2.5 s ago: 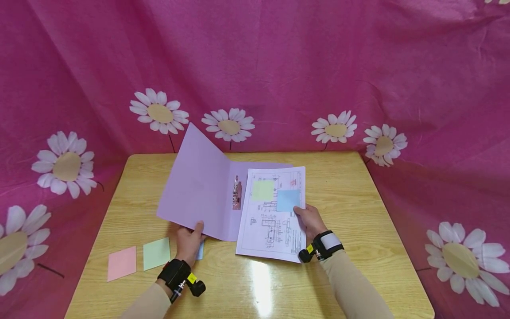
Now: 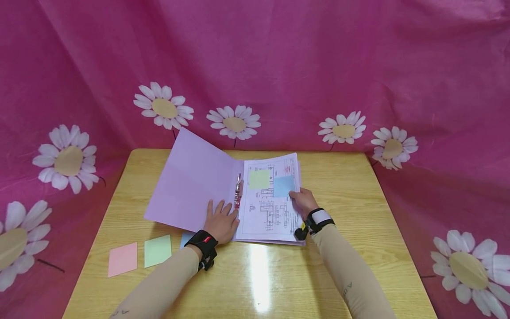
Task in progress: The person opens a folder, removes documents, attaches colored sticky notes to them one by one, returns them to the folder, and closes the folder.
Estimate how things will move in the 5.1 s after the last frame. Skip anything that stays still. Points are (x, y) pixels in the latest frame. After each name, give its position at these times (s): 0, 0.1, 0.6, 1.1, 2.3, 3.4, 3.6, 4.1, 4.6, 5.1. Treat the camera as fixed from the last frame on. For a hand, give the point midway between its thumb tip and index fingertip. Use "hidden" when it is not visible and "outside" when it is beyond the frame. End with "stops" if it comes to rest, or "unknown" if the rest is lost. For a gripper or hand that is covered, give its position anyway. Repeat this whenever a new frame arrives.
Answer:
purple folder: (227, 191) (227, 192) (226, 192) (226, 192) (227, 192) (222, 176) (222, 176) (220, 178) (223, 185) (224, 188)
left hand: (242, 212) (242, 212) (242, 212) (243, 215) (244, 217) (251, 181) (251, 180) (253, 180) (252, 192) (249, 203)
right hand: (291, 189) (291, 189) (289, 191) (288, 191) (277, 212) (275, 219) stops

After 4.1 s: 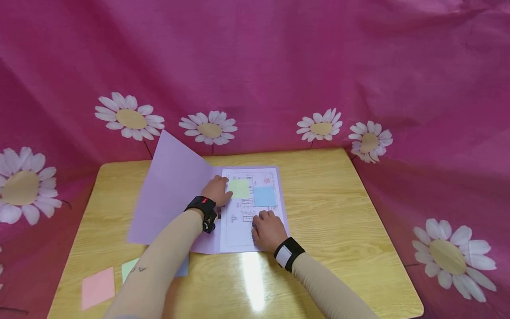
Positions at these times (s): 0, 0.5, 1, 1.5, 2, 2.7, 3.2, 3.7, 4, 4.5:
purple folder: (199, 186) (202, 194) (203, 197) (205, 200) (205, 201) stops
left hand: (234, 185) (234, 198) (231, 210) (232, 222) (231, 224) (231, 227) (230, 231) (230, 229) (231, 230) (232, 240)

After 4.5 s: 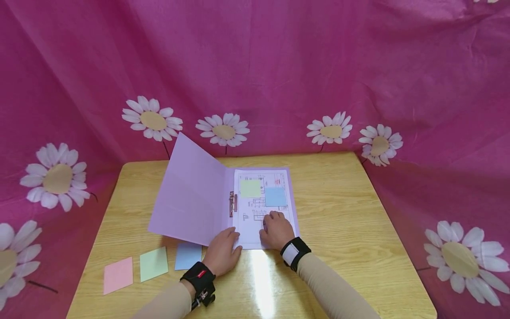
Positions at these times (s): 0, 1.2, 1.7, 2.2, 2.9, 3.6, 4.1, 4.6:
purple folder: (221, 200) hidden (222, 201) (225, 204) (250, 196) (261, 202) (264, 195) (264, 195)
right hand: (267, 226) (283, 211) (284, 214) (283, 215) (285, 212) (297, 196) (247, 203) (231, 203)

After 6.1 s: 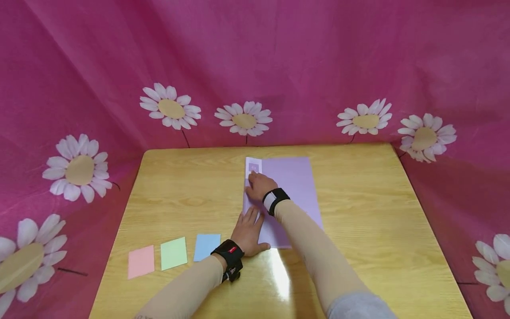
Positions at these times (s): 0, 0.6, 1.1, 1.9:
right hand: (252, 182) (258, 197) (258, 198) unknown

